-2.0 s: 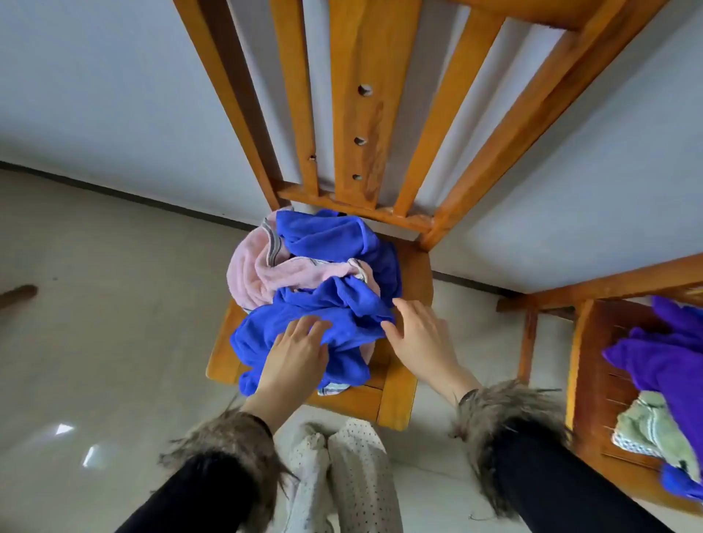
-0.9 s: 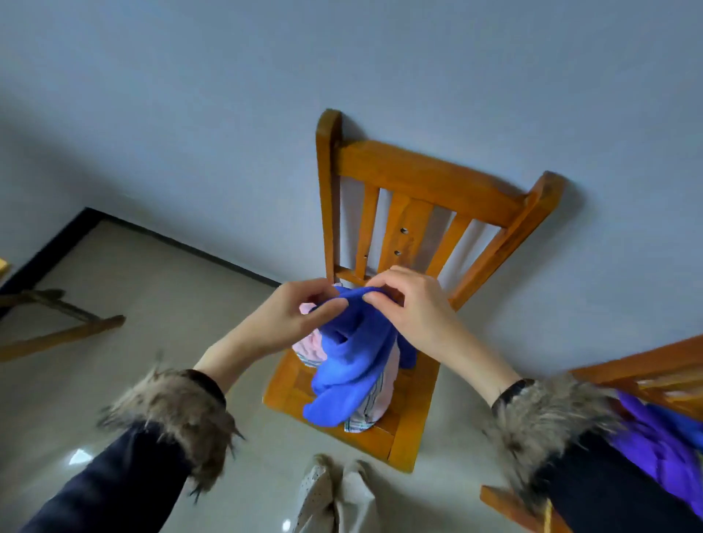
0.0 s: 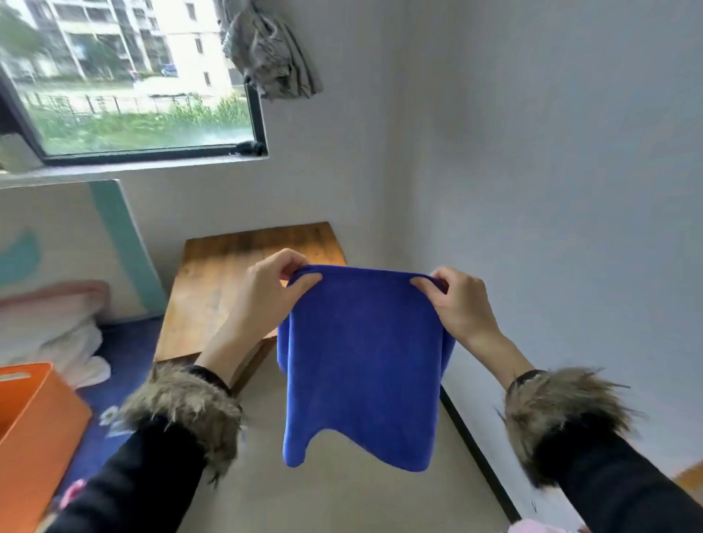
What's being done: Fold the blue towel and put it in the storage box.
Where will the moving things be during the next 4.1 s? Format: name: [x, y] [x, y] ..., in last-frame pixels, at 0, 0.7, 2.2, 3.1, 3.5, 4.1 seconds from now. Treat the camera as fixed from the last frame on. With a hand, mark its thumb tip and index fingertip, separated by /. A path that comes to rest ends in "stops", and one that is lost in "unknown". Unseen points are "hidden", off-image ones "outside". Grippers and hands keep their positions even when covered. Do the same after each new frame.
blue towel: [362, 357] [243, 278] [268, 283] [258, 283] [256, 281] [248, 275]
left hand: [317, 274]/[314, 273] [195, 244]/[198, 241] [214, 277]/[207, 276] [205, 267]/[202, 268] [213, 288]/[211, 284] [213, 281]/[214, 277]
right hand: [414, 277]/[430, 296] [280, 224]/[280, 228] [244, 279]/[249, 267] [233, 280]/[236, 266] [230, 285]/[237, 278] [235, 269]/[239, 268]

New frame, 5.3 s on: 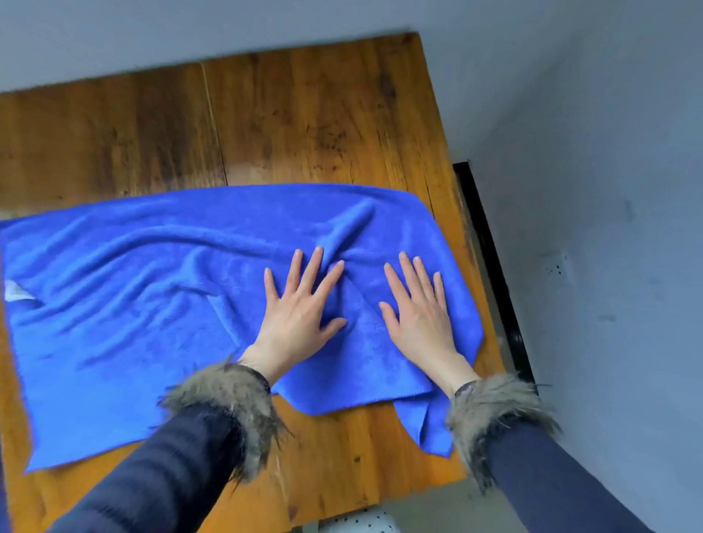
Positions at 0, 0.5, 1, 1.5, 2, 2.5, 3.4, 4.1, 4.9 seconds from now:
blue towel: [242, 302] [263, 294] [240, 294] [239, 295] [256, 295] [264, 294] [242, 297] [225, 304] [200, 309]
left hand: [343, 317]/[337, 259] [346, 317]/[340, 252] [310, 290]/[321, 272] [346, 342]/[342, 287] [343, 293]/[350, 271] [348, 297]/[352, 274] [363, 267]/[369, 274] [373, 274]/[330, 277] [324, 287]/[328, 290]
right hand: [385, 305]/[389, 274] [457, 245]/[479, 224] [382, 265]/[376, 262] [420, 232]/[420, 233] [466, 208]/[480, 207] [476, 231]/[478, 239] [375, 211]/[367, 208] [335, 224]/[334, 189] [364, 169]/[367, 171]

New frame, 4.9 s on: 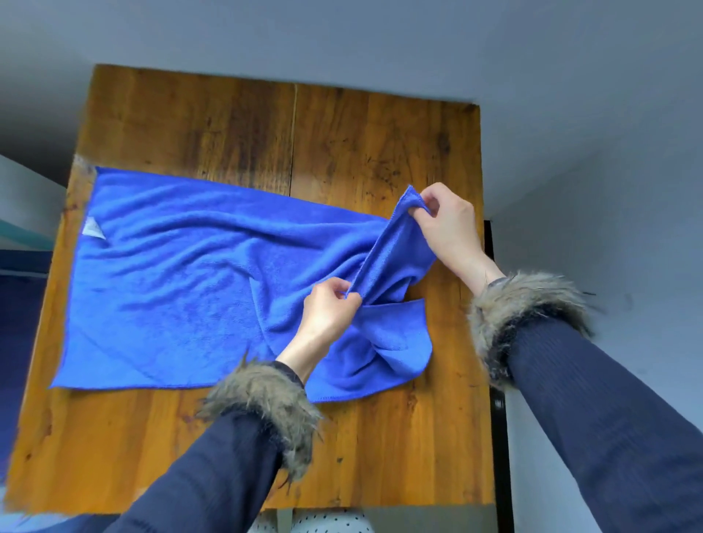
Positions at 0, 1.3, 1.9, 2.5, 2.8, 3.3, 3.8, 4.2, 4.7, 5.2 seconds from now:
blue towel: [247, 286] [178, 302] [179, 301] [206, 292] [226, 290] [279, 330] [281, 324] [281, 316] [282, 318] [266, 308]
left hand: [354, 296]/[357, 299] [102, 277]/[117, 293] [97, 338]/[95, 330] [122, 318]/[102, 298] [146, 289]/[134, 259] [207, 267]/[218, 242] [157, 239]/[162, 241] [167, 248]/[168, 247] [179, 250]/[170, 249] [134, 239]/[126, 241]
right hand: [414, 206]/[417, 209] [247, 134]/[255, 147] [169, 198]/[183, 179] [228, 227]/[234, 198] [290, 261]/[300, 235] [364, 296]/[373, 311] [373, 214]/[375, 213] [344, 199]/[346, 197] [334, 204]/[333, 205] [375, 182]/[367, 180]

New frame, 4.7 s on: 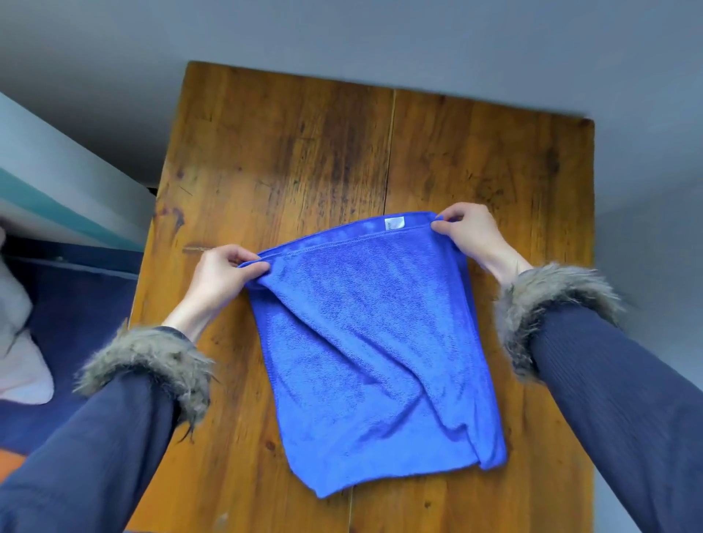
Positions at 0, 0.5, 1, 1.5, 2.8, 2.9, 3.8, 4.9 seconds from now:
blue towel: [373, 346] [384, 347] [432, 285] [451, 196] [363, 357] [364, 313] [357, 231] [350, 215]
left hand: [268, 265]/[261, 264] [245, 260]/[237, 263] [132, 153]/[118, 145] unknown
right hand: [432, 224]/[432, 226] [516, 214]/[512, 213] outside unknown

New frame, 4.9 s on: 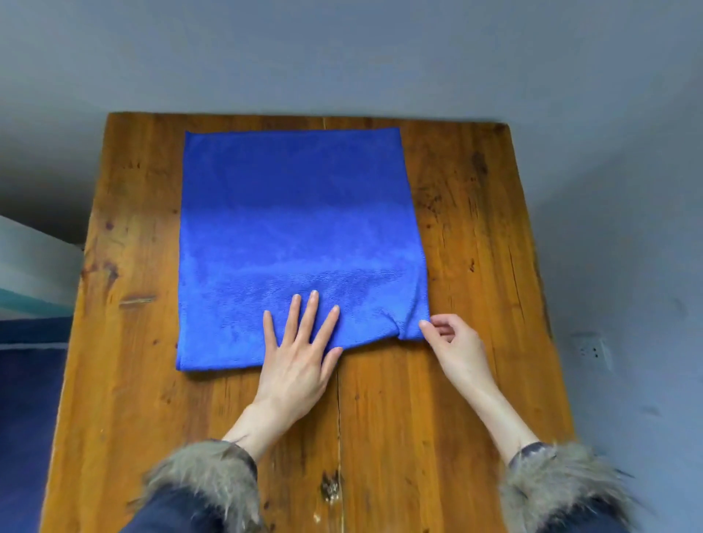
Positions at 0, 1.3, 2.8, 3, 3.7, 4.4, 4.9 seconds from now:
blue towel: [299, 242] [307, 253] [334, 375] [328, 340] [329, 304] stops
left hand: [337, 350]/[332, 313] [185, 352]/[183, 361] [134, 428]/[148, 414] [151, 328]/[162, 320] [257, 275]/[246, 245] [207, 321]/[189, 303] [209, 315]/[203, 323]
right hand: [420, 322]/[424, 321] [432, 340]/[437, 341] [514, 350]/[506, 350] [480, 275]/[475, 277] [402, 246]/[409, 227] [361, 306]/[366, 271] [327, 335]/[335, 296]

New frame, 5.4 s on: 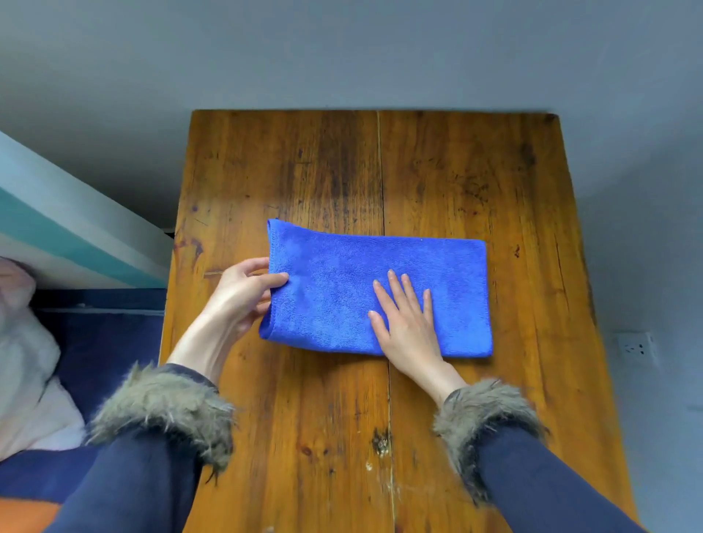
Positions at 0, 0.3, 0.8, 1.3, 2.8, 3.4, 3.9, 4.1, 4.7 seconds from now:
blue towel: [376, 293] [425, 292] [434, 292] [440, 291] [436, 298] [432, 296] [411, 343] [346, 402] outside
left hand: [289, 276]/[285, 262] [402, 263]/[393, 247] [469, 289]/[460, 275] [453, 296]/[454, 285] [426, 286]/[422, 253] [392, 287]/[379, 282] [362, 343]/[358, 338] [291, 404]/[289, 394] outside
right hand: [371, 310]/[376, 279] [469, 307]/[455, 301] [496, 324]/[480, 319] [490, 310]/[485, 307] [457, 284]/[462, 254] [475, 286]/[482, 297] [445, 312]/[450, 310] [387, 350]/[394, 351] outside

